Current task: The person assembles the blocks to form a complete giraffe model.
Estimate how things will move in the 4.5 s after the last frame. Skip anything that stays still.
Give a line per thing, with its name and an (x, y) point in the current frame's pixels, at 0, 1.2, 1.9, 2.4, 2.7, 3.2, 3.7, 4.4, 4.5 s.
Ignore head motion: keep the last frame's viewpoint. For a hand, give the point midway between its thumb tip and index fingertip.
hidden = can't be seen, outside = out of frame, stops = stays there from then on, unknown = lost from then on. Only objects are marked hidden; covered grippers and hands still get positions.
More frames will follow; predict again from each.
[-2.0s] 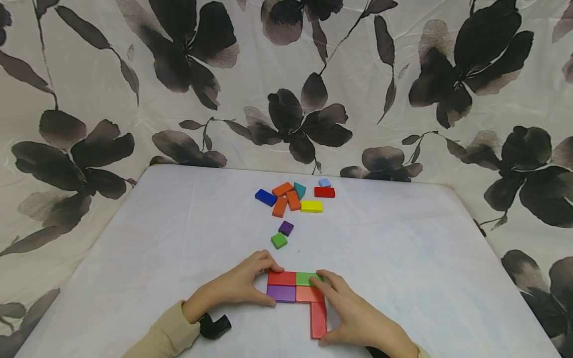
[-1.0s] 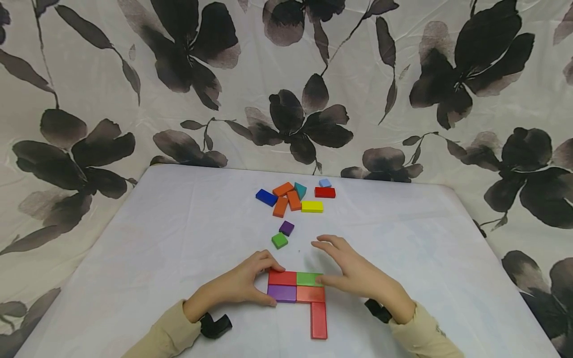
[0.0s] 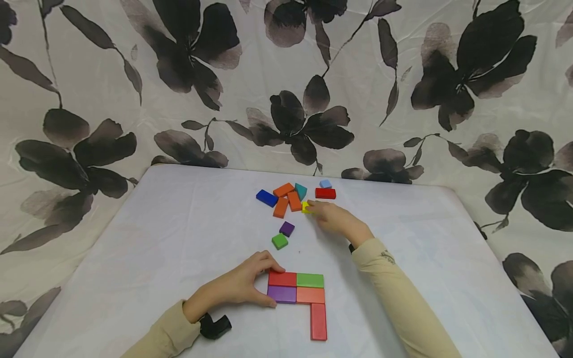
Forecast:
yellow rectangular block: (307, 208) (328, 231) (341, 255) (343, 264) (342, 265) (332, 263) (308, 279) (273, 322) (271, 325)
right hand: (302, 213) (318, 237) (331, 259) (334, 267) (331, 266) (319, 267) (295, 282) (263, 324) (261, 329)

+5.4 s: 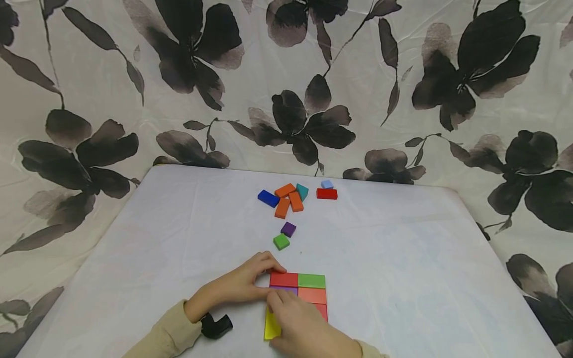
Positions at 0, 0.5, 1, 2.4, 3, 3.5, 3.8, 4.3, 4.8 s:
left hand: (275, 281) (276, 281) (272, 290) (271, 287) (274, 294) stops
right hand: (262, 326) (262, 327) (284, 298) (305, 305) (306, 305) (306, 305) (306, 305) (307, 304) (299, 274)

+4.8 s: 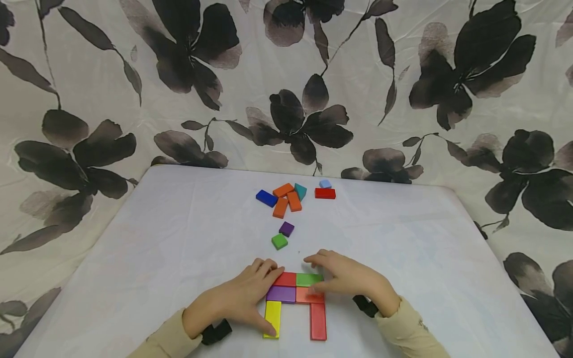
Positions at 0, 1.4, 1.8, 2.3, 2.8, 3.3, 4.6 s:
small purple square block: (286, 229) (306, 232) (321, 237) (328, 247) (330, 251) (330, 266) (319, 353)
right hand: (297, 273) (300, 238) (313, 244) (323, 251) (321, 251) (318, 268) outside

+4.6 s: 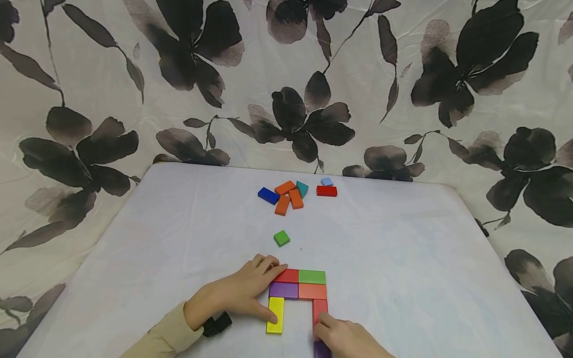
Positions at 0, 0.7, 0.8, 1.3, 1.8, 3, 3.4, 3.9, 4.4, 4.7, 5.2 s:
small purple square block: (321, 349) (322, 347) (321, 346) (321, 345) (321, 344) (321, 344) (321, 344) (320, 341) (320, 337) stops
right hand: (303, 355) (298, 341) (298, 340) (298, 337) (294, 321) (304, 313) stops

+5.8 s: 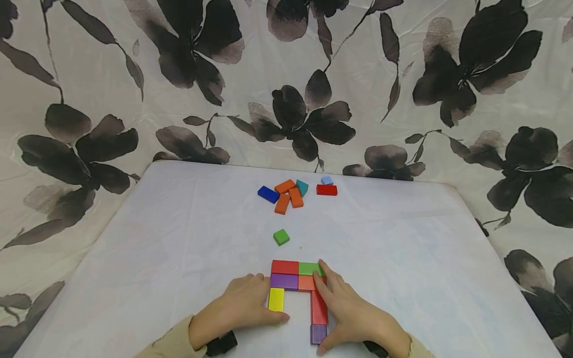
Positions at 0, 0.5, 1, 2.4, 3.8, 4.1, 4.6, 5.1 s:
left hand: (270, 302) (268, 308) (269, 300) (271, 278) (277, 272) (283, 274) stops

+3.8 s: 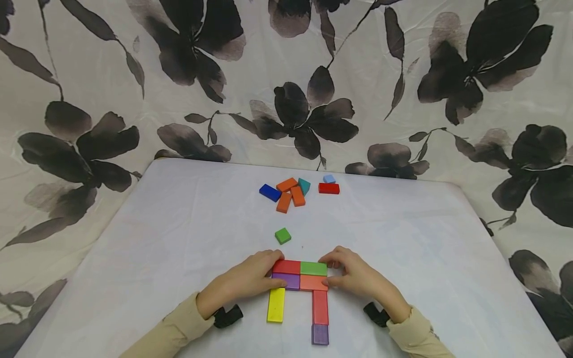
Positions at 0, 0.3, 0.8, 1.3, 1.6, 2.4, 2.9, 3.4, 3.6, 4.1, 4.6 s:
small green square block: (283, 236) (283, 236) (283, 236) (283, 236) (283, 236) (279, 235) (271, 280) (275, 337) (274, 336) (274, 332) (273, 331)
left hand: (279, 271) (284, 274) (286, 275) (286, 275) (286, 276) (277, 236) (271, 281) (272, 337) (272, 335) (272, 325) (272, 324)

